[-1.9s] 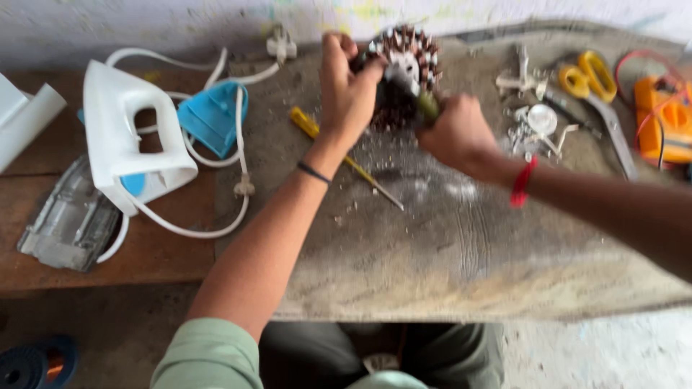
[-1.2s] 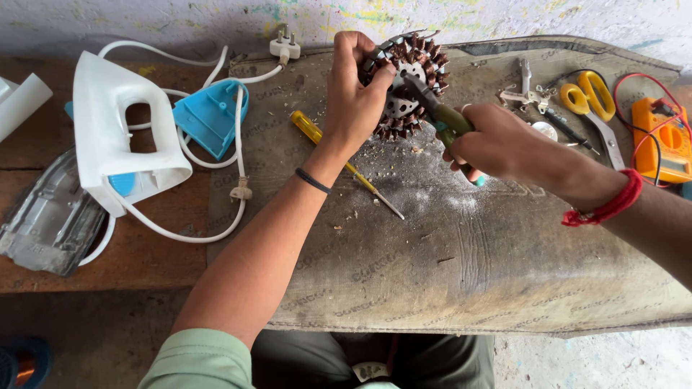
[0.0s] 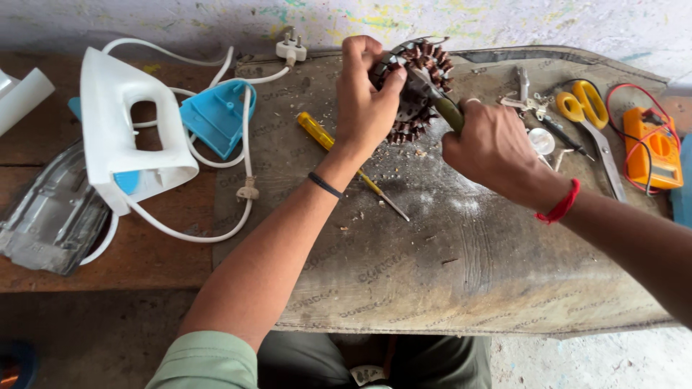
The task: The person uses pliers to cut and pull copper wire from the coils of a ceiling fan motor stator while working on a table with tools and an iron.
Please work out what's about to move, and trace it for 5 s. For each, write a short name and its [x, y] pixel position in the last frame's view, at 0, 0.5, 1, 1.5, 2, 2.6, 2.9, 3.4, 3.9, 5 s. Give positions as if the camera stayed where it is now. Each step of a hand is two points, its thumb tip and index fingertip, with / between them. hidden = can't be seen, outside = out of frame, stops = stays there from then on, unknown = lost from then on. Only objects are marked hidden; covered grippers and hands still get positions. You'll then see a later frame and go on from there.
green-handled pliers: [443, 106] [439, 114] [442, 113] [439, 110] [453, 93] [448, 107] [443, 107] [444, 106] [439, 114] [447, 115]
right hand: [461, 134]/[465, 133] [440, 145]/[435, 152] [445, 143]/[440, 144] [420, 156]/[441, 153] [457, 95]/[475, 102] [466, 134]/[474, 143] [462, 137]/[474, 148] [428, 157]/[448, 144] [449, 144]/[446, 141] [464, 140]/[457, 156]

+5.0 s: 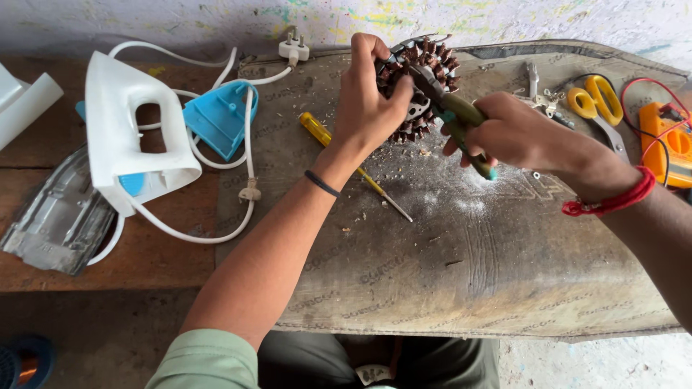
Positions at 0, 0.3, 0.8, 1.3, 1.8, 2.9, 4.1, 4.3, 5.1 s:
green-handled pliers: [451, 112] [453, 113] [446, 112] [442, 112] [462, 94] [543, 35] [530, 40] [513, 44] [490, 106]
left hand: [404, 77]/[382, 57] [409, 74]/[381, 55] [401, 74]/[380, 56] [403, 82]/[400, 47] [402, 82]/[395, 38] [404, 82]/[399, 38] [405, 78]/[400, 41] [411, 77]/[405, 42] [413, 69]/[413, 36]
right hand: [469, 139]/[462, 155] [462, 139]/[468, 150] [455, 139]/[453, 152] [429, 154]/[449, 160] [459, 97]/[495, 93] [531, 66]/[524, 26] [517, 74]/[517, 34] [505, 82]/[498, 45] [493, 132]/[483, 129]

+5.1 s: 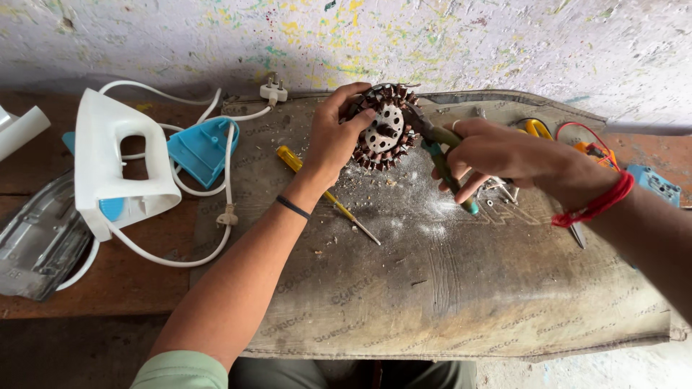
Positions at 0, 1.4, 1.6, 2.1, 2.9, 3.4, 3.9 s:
fan motor stator with copper coils: [382, 128] [386, 135] [389, 132] stops
green-handled pliers: [439, 145] [437, 148] [435, 145] [447, 157] [419, 156] [419, 159] [427, 157]
left hand: [375, 114]/[374, 88] [389, 130]/[388, 100] [385, 128]/[386, 101] [385, 129]/[391, 106] [387, 120]/[390, 98] [392, 120]/[389, 100] [388, 116]/[385, 96]
right hand: [442, 166]/[435, 164] [440, 168]/[444, 171] [451, 172]/[452, 173] [459, 180]/[440, 179] [431, 172]/[432, 169] [421, 180]/[412, 171] [427, 182]/[418, 170]

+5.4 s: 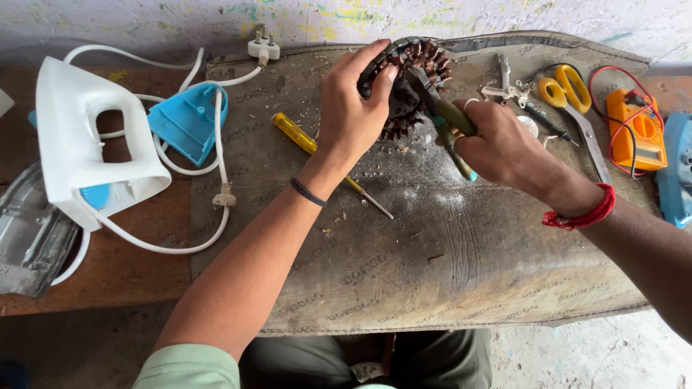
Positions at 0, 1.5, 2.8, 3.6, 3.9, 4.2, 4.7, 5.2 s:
green-handled pliers: [444, 117] [441, 109] [436, 107] [434, 116] [436, 113] [440, 115] [451, 91] [441, 112]
right hand: [460, 135]/[454, 142] [436, 151]/[446, 152] [432, 145]/[437, 146] [444, 144]/[436, 151] [442, 141]/[432, 143] [422, 149]/[439, 156] [455, 88]/[468, 84] [451, 135]/[443, 140]

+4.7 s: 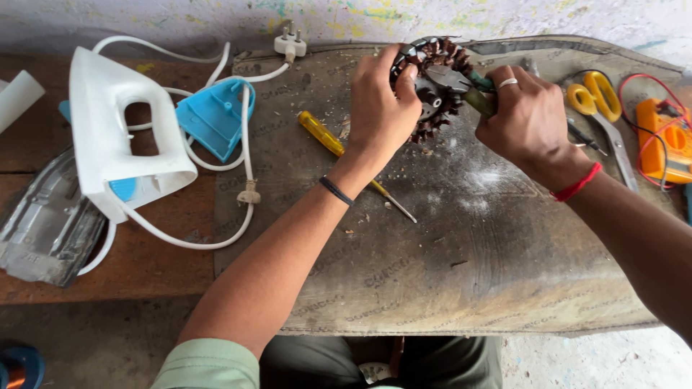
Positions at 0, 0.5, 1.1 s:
green-handled pliers: [476, 93] [465, 115] [459, 114]
right hand: [479, 91]/[494, 86] [475, 139]/[466, 143] [465, 134]/[464, 148]

